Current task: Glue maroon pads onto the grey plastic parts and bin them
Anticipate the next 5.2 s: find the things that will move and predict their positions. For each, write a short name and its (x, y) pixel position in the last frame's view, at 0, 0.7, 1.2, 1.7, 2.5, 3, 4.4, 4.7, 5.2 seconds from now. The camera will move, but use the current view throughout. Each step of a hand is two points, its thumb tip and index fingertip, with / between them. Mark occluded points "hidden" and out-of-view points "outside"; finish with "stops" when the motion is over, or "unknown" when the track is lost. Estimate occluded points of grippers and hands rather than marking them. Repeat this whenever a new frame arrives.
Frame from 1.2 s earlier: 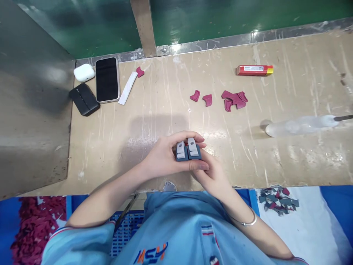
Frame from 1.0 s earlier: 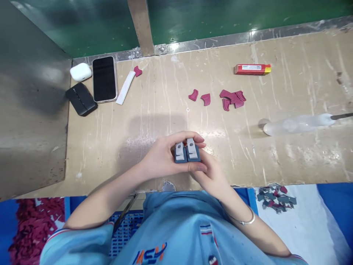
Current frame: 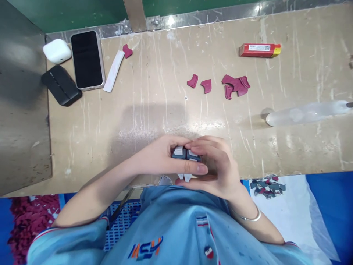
pair of grey plastic parts: (185, 154) (187, 155) (185, 152) (185, 153) (186, 150) (183, 145) (185, 147) stops
left hand: (214, 178)/(202, 166) (208, 181)/(199, 167) (209, 175)/(200, 160) (208, 179)/(198, 161) (209, 168)/(201, 146) (206, 164)/(205, 136) (211, 172)/(205, 143) (211, 170)/(202, 143) (211, 170)/(202, 144)
right hand: (174, 178)/(187, 150) (173, 179)/(183, 157) (177, 172)/(197, 143) (176, 173)/(185, 153) (187, 165)/(192, 142) (190, 152)/(198, 133) (184, 165)/(178, 154) (186, 162)/(182, 160) (184, 163)/(182, 162)

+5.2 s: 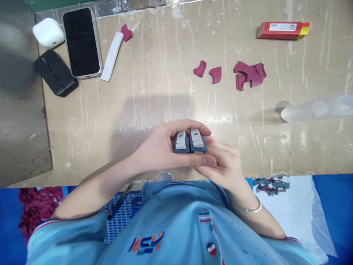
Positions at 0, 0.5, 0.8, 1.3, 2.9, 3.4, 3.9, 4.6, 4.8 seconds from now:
pair of grey plastic parts: (190, 142) (191, 144) (191, 146) (180, 145) (170, 148) (170, 146) (171, 143) (192, 143) (190, 144)
left hand: (219, 169)/(209, 140) (215, 173)/(212, 142) (220, 178)/(215, 142) (206, 163)/(206, 137) (202, 162)/(199, 140) unknown
right hand: (188, 160)/(185, 158) (189, 161)/(183, 153) (190, 162)/(184, 153) (186, 166)/(181, 153) (163, 158)/(171, 147) unknown

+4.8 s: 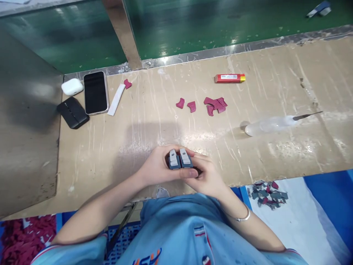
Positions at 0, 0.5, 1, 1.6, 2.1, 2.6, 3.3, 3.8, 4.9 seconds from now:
pair of grey plastic parts: (180, 159) (294, 142) (313, 131) (313, 131) (312, 134) stops
grey plastic part: (320, 10) (320, 10) (320, 10) (320, 10) (320, 10) (253, 1) (203, 177) (207, 187) (176, 164)
left hand: (205, 175)/(195, 159) (184, 168)/(189, 150) (180, 161)/(188, 155) (186, 161)/(188, 157) (186, 165)/(189, 164) (181, 142)/(186, 154) (221, 209)/(217, 166) (208, 223)/(198, 171) (185, 171)/(179, 144)
right hand: (180, 168)/(186, 174) (277, 149)/(283, 162) (303, 136)/(311, 143) (331, 137)/(323, 145) outside (237, 12)/(241, 9) (187, 174)/(190, 189) (203, 183)/(203, 165) (312, 124)/(256, 119)

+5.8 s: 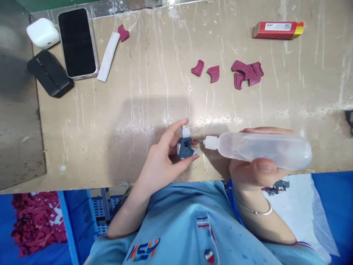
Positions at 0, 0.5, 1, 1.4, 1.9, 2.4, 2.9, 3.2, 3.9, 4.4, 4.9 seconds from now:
grey plastic part: (186, 145) (186, 145) (186, 144) (186, 145) (186, 146) (184, 146) (183, 143) (184, 144) (182, 143) (182, 144) (177, 143)
clear glue bottle with needle tip: (259, 149) (256, 164) (278, 164) (269, 156) (301, 133) (330, 103) stops
maroon pad: (213, 73) (213, 73) (213, 73) (213, 73) (213, 73) (213, 73) (206, 113) (195, 140) (187, 145) (183, 147) (174, 145)
left hand: (198, 155)/(188, 120) (193, 158)/(188, 121) (199, 155)/(188, 120) (199, 156)/(190, 121) (198, 156)/(191, 123) (194, 156)/(186, 125) (197, 155)/(185, 121) (197, 154)/(185, 119) (189, 154)/(184, 119) (190, 159)/(185, 118) (188, 150)/(178, 115)
right hand: (262, 158)/(237, 138) (254, 177)/(240, 148) (262, 173)/(249, 142) (247, 166)/(243, 138) (319, 126)/(282, 123) (245, 102)/(225, 95) (204, 116)/(198, 102) (204, 142)/(193, 141) (192, 156)/(182, 157) (190, 158)/(177, 160) (191, 156)/(193, 148)

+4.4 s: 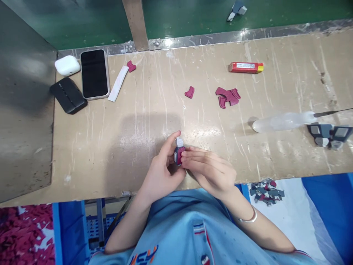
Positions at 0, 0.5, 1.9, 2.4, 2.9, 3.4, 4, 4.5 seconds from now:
grey plastic part: (179, 153) (176, 152) (182, 151) (181, 151) (185, 152) (183, 154) (191, 150) (200, 157)
maroon pad: (180, 155) (173, 153) (179, 151) (177, 154) (180, 155) (177, 157) (184, 155) (195, 161)
left hand: (187, 166)/(182, 131) (184, 157)/(176, 129) (186, 148)/(186, 136) (189, 155)/(186, 138) (187, 161)/(187, 144) (191, 165)/(187, 147) (187, 159)/(189, 146) (196, 160)/(194, 151)
right hand: (187, 165)/(176, 166) (188, 163)/(188, 155) (184, 160)/(190, 163) (183, 161)/(188, 167) (185, 163)/(193, 168) (184, 164)/(188, 171) (193, 163)/(204, 158) (201, 162)/(214, 157)

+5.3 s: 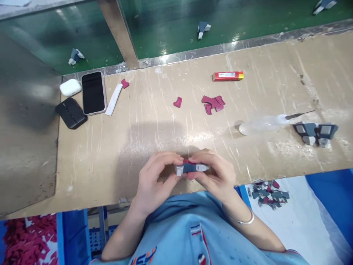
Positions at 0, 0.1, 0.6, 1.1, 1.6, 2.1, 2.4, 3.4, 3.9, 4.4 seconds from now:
pair of grey plastic parts: (316, 133) (316, 133) (316, 133) (316, 133) (285, 98) (273, 71) stops
grey plastic part: (191, 169) (194, 167) (296, 158) (283, 146) (283, 142) stops
clear glue bottle with needle tip: (262, 124) (262, 124) (262, 124) (262, 124) (262, 124) (262, 124) (262, 124) (233, 151) (223, 153) (219, 160)
maroon pad: (189, 174) (193, 174) (247, 154) (284, 139) (287, 141) stops
grey plastic part: (203, 29) (203, 29) (203, 29) (178, 20) (169, 41) (157, 137) (175, 156) stops
left hand: (181, 168)/(184, 164) (182, 168)/(185, 165) (181, 92)/(180, 81) (179, 32)/(172, 27) (162, 63)/(157, 55) (159, 148)/(133, 147) (173, 166)/(156, 171) (174, 162)/(173, 138) (181, 164)/(174, 139) (181, 164)/(175, 139)
right hand: (188, 175)/(188, 161) (190, 177)/(191, 163) (293, 161)/(284, 156) (276, 147)/(271, 146) (281, 99)/(271, 91) (322, 118)/(298, 113) (268, 147)/(268, 139) (227, 154)/(216, 144) (211, 160)/(208, 145) (202, 166)/(204, 149)

